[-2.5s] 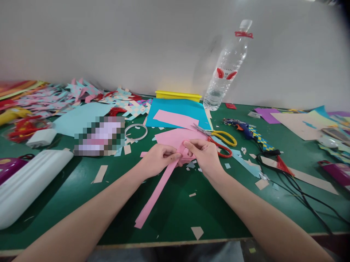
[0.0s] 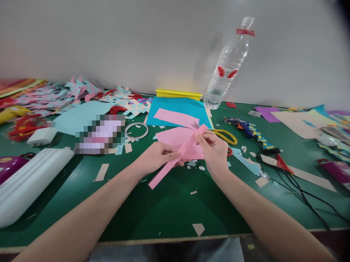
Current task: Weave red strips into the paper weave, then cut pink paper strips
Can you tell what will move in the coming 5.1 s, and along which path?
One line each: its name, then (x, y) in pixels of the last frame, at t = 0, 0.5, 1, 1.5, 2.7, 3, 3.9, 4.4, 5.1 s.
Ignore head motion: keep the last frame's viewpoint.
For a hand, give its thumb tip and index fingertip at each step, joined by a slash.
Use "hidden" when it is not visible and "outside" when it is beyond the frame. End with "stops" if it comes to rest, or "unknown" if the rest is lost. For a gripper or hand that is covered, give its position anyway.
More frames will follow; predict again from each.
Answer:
long pink paper strip: (178, 156) (180, 155) (179, 156) (177, 156) (178, 161) (181, 157) (188, 141) (189, 142) (186, 138)
right hand: (198, 135)/(197, 142) (184, 145)/(185, 152) (182, 146)/(186, 153) (181, 148)/(182, 153) (198, 132)/(195, 134) (218, 121)/(213, 122) (184, 147)/(184, 148) (189, 140)/(189, 145) (186, 144)/(182, 143)

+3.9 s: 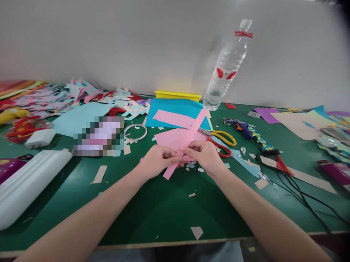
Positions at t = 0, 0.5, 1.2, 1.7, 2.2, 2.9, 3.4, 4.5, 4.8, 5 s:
long pink paper strip: (187, 143) (188, 143) (184, 139) (199, 131) (198, 140) (189, 123) (198, 129) (165, 159) (159, 175) (153, 179)
left hand: (184, 158)/(183, 164) (186, 160)/(182, 168) (183, 156)/(182, 162) (184, 159)/(183, 164) (183, 162)/(183, 169) (178, 149)/(176, 156) (184, 155)/(182, 162) (133, 161)/(138, 147) unknown
right hand: (183, 149)/(182, 150) (187, 142)/(187, 146) (184, 146)/(181, 145) (192, 138)/(192, 141) (211, 126)/(211, 127) (213, 124)/(208, 128) (181, 148)/(187, 158) (197, 149)/(201, 155) (199, 147)/(206, 154) (213, 141)/(215, 137)

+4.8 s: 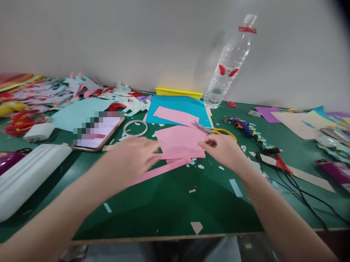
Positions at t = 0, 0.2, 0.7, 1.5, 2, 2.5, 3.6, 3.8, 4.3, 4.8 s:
long pink paper strip: (159, 171) (153, 175) (153, 175) (148, 164) (147, 163) (147, 163) (146, 163) (146, 163) (147, 165) (149, 166)
scissors with yellow and red handles: (213, 133) (213, 134) (213, 134) (219, 133) (215, 147) (215, 154) (210, 158) (209, 159) (213, 157) (213, 157)
right hand: (199, 144)/(206, 151) (214, 138)/(216, 134) (213, 140)/(218, 132) (213, 142)/(219, 129) (216, 158)/(212, 143) (222, 164)/(211, 150) (218, 166)/(206, 154) (217, 166)/(204, 155) (220, 165)/(209, 154) (222, 165)/(210, 154)

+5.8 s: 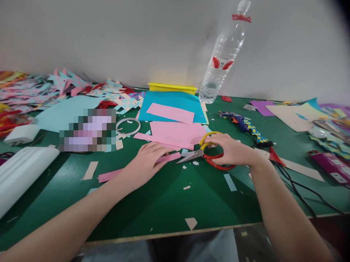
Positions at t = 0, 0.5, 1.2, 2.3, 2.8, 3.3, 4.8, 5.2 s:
long pink paper strip: (141, 167) (139, 166) (139, 166) (137, 163) (139, 153) (138, 160) (147, 165) (149, 162)
scissors with yellow and red handles: (203, 152) (203, 153) (202, 155) (208, 143) (207, 145) (201, 149) (198, 154) (200, 153)
left hand: (168, 159)/(174, 152) (169, 170)/(182, 156) (168, 172)/(181, 153) (164, 158)/(172, 149) (162, 151)/(166, 142) (164, 150)/(167, 140) (163, 158)/(183, 155) (160, 153)/(182, 150)
right hand: (213, 159)/(203, 147) (213, 160)/(202, 148) (213, 163)/(201, 151) (215, 151)/(207, 139) (215, 155)/(207, 144) (209, 158)/(201, 145) (209, 162)/(198, 150) (209, 160)/(198, 148)

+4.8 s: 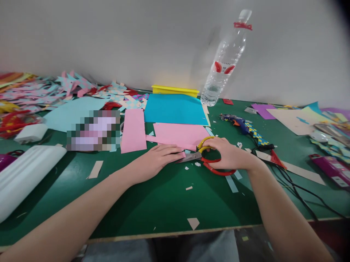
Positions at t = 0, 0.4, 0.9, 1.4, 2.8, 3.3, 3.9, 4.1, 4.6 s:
scissors with yellow and red handles: (200, 155) (202, 154) (201, 154) (199, 154) (197, 154) (193, 155) (191, 156) (188, 157) (186, 162)
left hand: (167, 158)/(185, 156) (163, 154)/(185, 151) (160, 155)/(182, 149) (164, 154)/(183, 151) stops
right hand: (211, 163)/(200, 151) (211, 161)/(201, 150) (211, 162)/(199, 150) (209, 161)/(198, 150) (208, 160)/(196, 149) (202, 163)/(194, 151) (200, 164)/(192, 152) (197, 164)/(188, 153) (196, 169)/(186, 157)

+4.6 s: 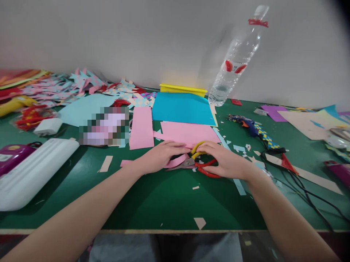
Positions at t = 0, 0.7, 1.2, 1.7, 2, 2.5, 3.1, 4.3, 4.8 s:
long pink paper strip: (157, 162) (165, 167) (169, 161) stops
scissors with yellow and red handles: (194, 162) (206, 158) (210, 156) (207, 155) (207, 154) (204, 152) (203, 153) (195, 156) (193, 156)
left hand: (173, 154)/(191, 151) (176, 164)/(172, 163) (176, 155)/(178, 152) (175, 157)/(185, 153) (171, 155)/(189, 151) stops
right hand: (204, 169)/(194, 156) (216, 164)/(206, 154) (220, 163)/(211, 151) (218, 162)/(209, 150) (217, 161)/(208, 150) (215, 159)/(204, 148) (212, 160)/(203, 149) (205, 164)/(195, 152) (202, 165)/(193, 153)

